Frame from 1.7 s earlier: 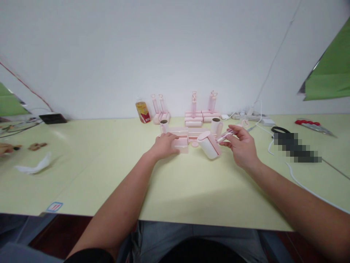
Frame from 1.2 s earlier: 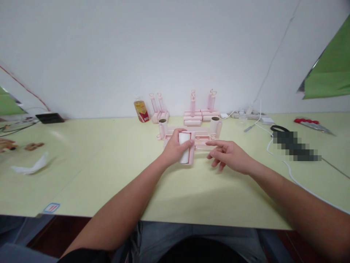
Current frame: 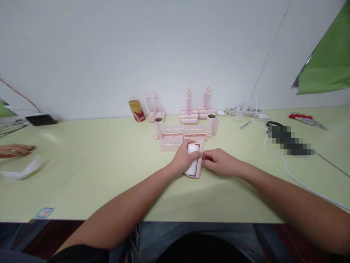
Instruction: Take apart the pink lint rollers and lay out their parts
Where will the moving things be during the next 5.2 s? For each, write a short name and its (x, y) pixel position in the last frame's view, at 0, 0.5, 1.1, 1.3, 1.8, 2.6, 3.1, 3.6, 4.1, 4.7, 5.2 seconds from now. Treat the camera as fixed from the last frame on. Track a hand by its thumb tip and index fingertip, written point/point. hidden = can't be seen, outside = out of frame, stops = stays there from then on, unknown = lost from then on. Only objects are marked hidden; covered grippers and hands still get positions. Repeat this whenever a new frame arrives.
pink roller head frame: (199, 160) (196, 158) (190, 172) (189, 170) (189, 169) hidden hidden (184, 168) stops
translucent pink roller handle: (206, 159) hidden hidden hidden (208, 149) (204, 152) (203, 154) (200, 147) (194, 154) (191, 146) (145, 135)
white sticky paper roll: (192, 159) (190, 157) (193, 159) (191, 157) (190, 158) hidden hidden (183, 162) stops
left hand: (201, 154)/(196, 145) (198, 150)/(191, 141) (200, 163)/(202, 149) (198, 163)/(201, 151) (199, 159)/(199, 150) (208, 157)/(203, 153) (208, 160)/(205, 157) (196, 156)/(199, 145) (195, 159)/(204, 145) (194, 153)/(192, 154) (153, 141)/(150, 143)
right hand: (203, 162)/(204, 167) (204, 158)/(207, 160) (205, 157)/(202, 154) (211, 155)/(206, 150) (213, 153)/(208, 150) (207, 146)/(208, 153) (206, 148)/(209, 155) (207, 146)/(208, 141) (204, 150)/(205, 151) (198, 157)/(196, 154) (196, 162)/(193, 160)

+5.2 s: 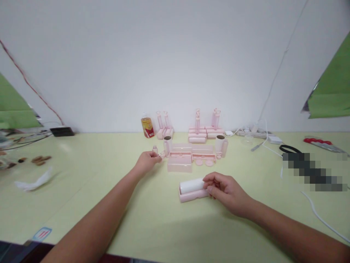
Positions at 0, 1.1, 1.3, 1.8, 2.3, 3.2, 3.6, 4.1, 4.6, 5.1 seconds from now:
pink roller head frame: (194, 195) (194, 195) (194, 195) (194, 195) (200, 195) (211, 195) (211, 195) (211, 192) (183, 180) (177, 176)
white sticky paper roll: (192, 186) (192, 186) (192, 186) (192, 186) (200, 184) (206, 183) (207, 182) (201, 177) (175, 153) (173, 152)
round pink end cap: hidden hidden hidden hidden hidden hidden hidden (208, 174) (178, 145) (178, 145)
left hand: (162, 158)/(159, 160) (164, 164)/(161, 163) (163, 165)/(162, 162) (158, 166)/(149, 158) (207, 199)/(199, 184) (216, 196)/(208, 186) (215, 195)/(209, 181) (208, 186)/(203, 169) (181, 156)/(178, 154) (180, 155)/(177, 152)
right hand: (208, 187)/(204, 184) (209, 184)/(207, 185) (209, 183)/(207, 185) (214, 181)/(209, 175) (210, 190)/(205, 180) (219, 194)/(219, 181) (220, 193)/(220, 180) (218, 191)/(217, 183) (192, 193)/(191, 192) (186, 185)/(190, 185)

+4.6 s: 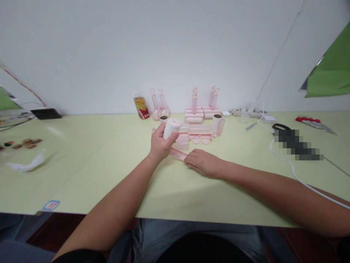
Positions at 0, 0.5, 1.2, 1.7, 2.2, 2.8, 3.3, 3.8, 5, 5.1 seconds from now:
white sticky paper roll: (171, 130) (170, 129) (178, 136) (198, 161) (203, 147) (202, 147) (202, 149) (200, 146) (210, 143) (209, 150)
round pink end cap: (174, 122) (174, 122) (186, 130) (212, 161) (220, 151) (218, 152) (219, 153) (217, 149) (221, 141) (217, 145)
left hand: (178, 133)/(174, 132) (176, 132)/(173, 130) (182, 143)/(181, 136) (196, 170)/(199, 156) (199, 154)/(189, 138) (198, 154)/(187, 139) (198, 158)/(186, 143) (197, 154)/(185, 141) (201, 149)/(191, 146) (199, 147)/(192, 148)
right hand: (189, 167)/(187, 166) (183, 161)/(186, 161) (190, 156)/(189, 155) (210, 163)/(204, 155) (218, 150)/(212, 144) (217, 150)/(209, 144) (217, 152)/(210, 146) (216, 149)/(210, 141) (220, 141)/(217, 143) (217, 145)/(216, 148)

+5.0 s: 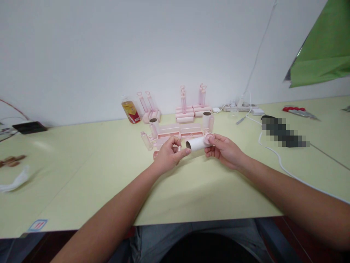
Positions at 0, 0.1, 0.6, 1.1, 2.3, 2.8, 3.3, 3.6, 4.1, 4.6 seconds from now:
white sticky paper roll: (199, 143) (198, 150) (195, 160) (196, 151) (194, 160) (146, 154) (144, 148) (146, 147) (146, 145) (144, 144)
round pink end cap: (209, 140) (206, 144) (198, 156) (171, 168) hidden (172, 159) stops
round pink end cap: (176, 148) (175, 149) (187, 158) hidden hidden (163, 160) stops
left hand: (190, 150)/(181, 148) (188, 148)/(182, 149) (201, 160)/(196, 162) (172, 168)/(163, 175) (184, 172)/(183, 160) (156, 158)/(145, 144) (150, 149)/(141, 144) (152, 148)/(143, 143) (148, 147)/(136, 141) (177, 126)/(178, 124)
right hand: (208, 140)/(206, 142) (206, 144)/(206, 147) (196, 158)/(199, 163) (202, 153)/(200, 153) (202, 161)/(200, 164) (203, 174)/(195, 170) (200, 167)/(196, 167) (199, 165)/(196, 166) (199, 161)/(196, 163) (194, 166)/(191, 167)

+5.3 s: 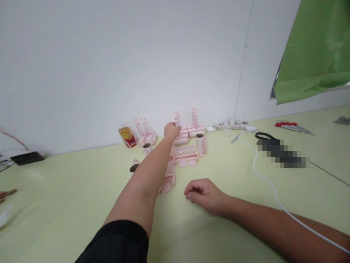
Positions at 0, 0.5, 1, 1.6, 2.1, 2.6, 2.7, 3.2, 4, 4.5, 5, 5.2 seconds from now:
pink lint roller frame with handle: (179, 134) (177, 126) (188, 164) (149, 156) (159, 159) (180, 171) (184, 174) (195, 193) (199, 200) (189, 198) (194, 197) (200, 204)
clear plastic roller cover: (181, 141) (181, 133) (199, 165) (194, 170) (190, 169) hidden hidden hidden hidden hidden (179, 174) (179, 174)
white sticky paper roll: hidden (181, 132) (197, 165) (161, 151) (170, 155) (191, 170) (196, 173) (200, 181) (197, 185) (192, 182) (196, 171) (201, 167)
left hand: (181, 127)/(176, 126) (177, 114)/(172, 115) (191, 169)/(188, 164) (153, 156)/(156, 154) (161, 160)/(163, 158) unknown
right hand: (189, 197)/(185, 198) (191, 182)/(188, 177) (198, 172)/(195, 159) (201, 173)/(196, 163) (202, 173)/(194, 164) (197, 172)/(194, 161) (195, 178)/(192, 163) (197, 188)/(191, 174) (197, 193)/(192, 187) (189, 188)/(185, 182) (196, 174)/(194, 166) (200, 170)/(200, 162)

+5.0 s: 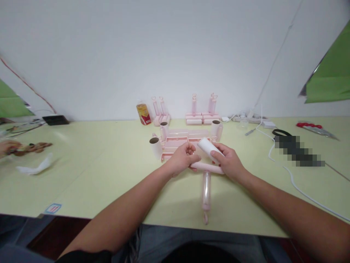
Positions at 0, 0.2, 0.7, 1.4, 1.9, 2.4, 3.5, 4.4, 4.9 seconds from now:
pink lint roller frame with handle: (207, 169) (212, 176) (209, 180) stops
white sticky paper roll: (211, 150) (215, 148) (214, 151) (215, 152) (210, 149) (210, 150) (215, 143) (223, 137) (226, 142)
round pink end cap: (201, 143) (204, 141) (200, 151) (200, 154) (193, 145) (193, 145) (188, 146) (206, 163) (206, 162)
left hand: (203, 159)/(196, 152) (206, 166)/(201, 160) (199, 159)/(198, 158) (202, 159)/(203, 149) (196, 148)/(195, 141) (197, 149)/(195, 141) (197, 144)/(188, 145) (209, 166)/(204, 167) (208, 164)/(207, 165)
right hand: (211, 152)/(208, 146) (214, 150)/(214, 144) (219, 146)/(218, 148) (224, 143)/(217, 144) (225, 152)/(214, 144) (224, 152)/(214, 145) (223, 163)/(215, 141) (223, 144)/(222, 131) (220, 148)/(223, 141)

